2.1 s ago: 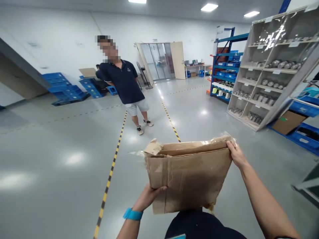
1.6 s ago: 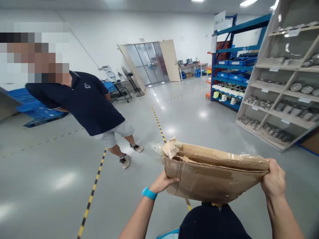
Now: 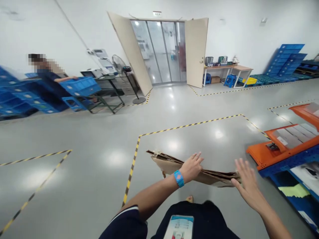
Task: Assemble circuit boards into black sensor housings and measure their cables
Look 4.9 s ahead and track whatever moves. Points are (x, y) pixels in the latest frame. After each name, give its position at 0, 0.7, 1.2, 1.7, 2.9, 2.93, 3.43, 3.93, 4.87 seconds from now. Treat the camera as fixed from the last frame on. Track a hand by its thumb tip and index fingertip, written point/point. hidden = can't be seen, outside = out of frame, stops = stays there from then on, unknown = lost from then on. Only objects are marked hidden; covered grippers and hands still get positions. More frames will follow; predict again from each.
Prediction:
flattened brown cardboard stack: (197, 173) (241, 98) (262, 84) (273, 74) (301, 67) (302, 66) outside outside outside
left hand: (201, 168)/(199, 170) (232, 89)/(234, 83) (251, 80)/(250, 80) (271, 75)/(273, 73) (302, 66)/(303, 66) (303, 65)/(305, 65) outside (318, 60)/(316, 62) outside
right hand: (233, 179)/(235, 164) (248, 99)/(248, 100) (266, 87)/(264, 87) (277, 75)/(276, 75) (304, 68)/(303, 68) (305, 68)/(304, 68) outside outside outside

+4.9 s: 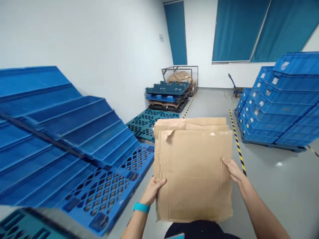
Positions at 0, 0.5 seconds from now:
flattened brown cardboard stack: (193, 171) (207, 99)
left hand: (166, 179)/(167, 174) (198, 97)/(197, 99)
right hand: (222, 158)/(217, 159) (222, 103)/(225, 106)

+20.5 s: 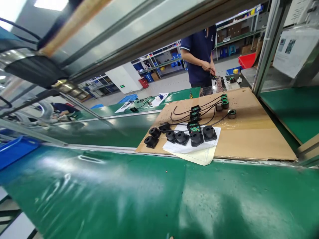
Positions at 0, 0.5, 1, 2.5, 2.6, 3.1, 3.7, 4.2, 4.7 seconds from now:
black sensor housing: (182, 138) (182, 138) (181, 137) (133, 201) (131, 201) (111, 209) (111, 209) (111, 209) hidden
black sensor housing: (196, 139) (196, 139) (196, 139) (143, 205) (143, 205) (133, 221) outside stops
black sensor housing: (209, 133) (209, 133) (209, 133) (161, 182) (161, 183) (161, 186) (151, 203) (154, 201) (101, 212)

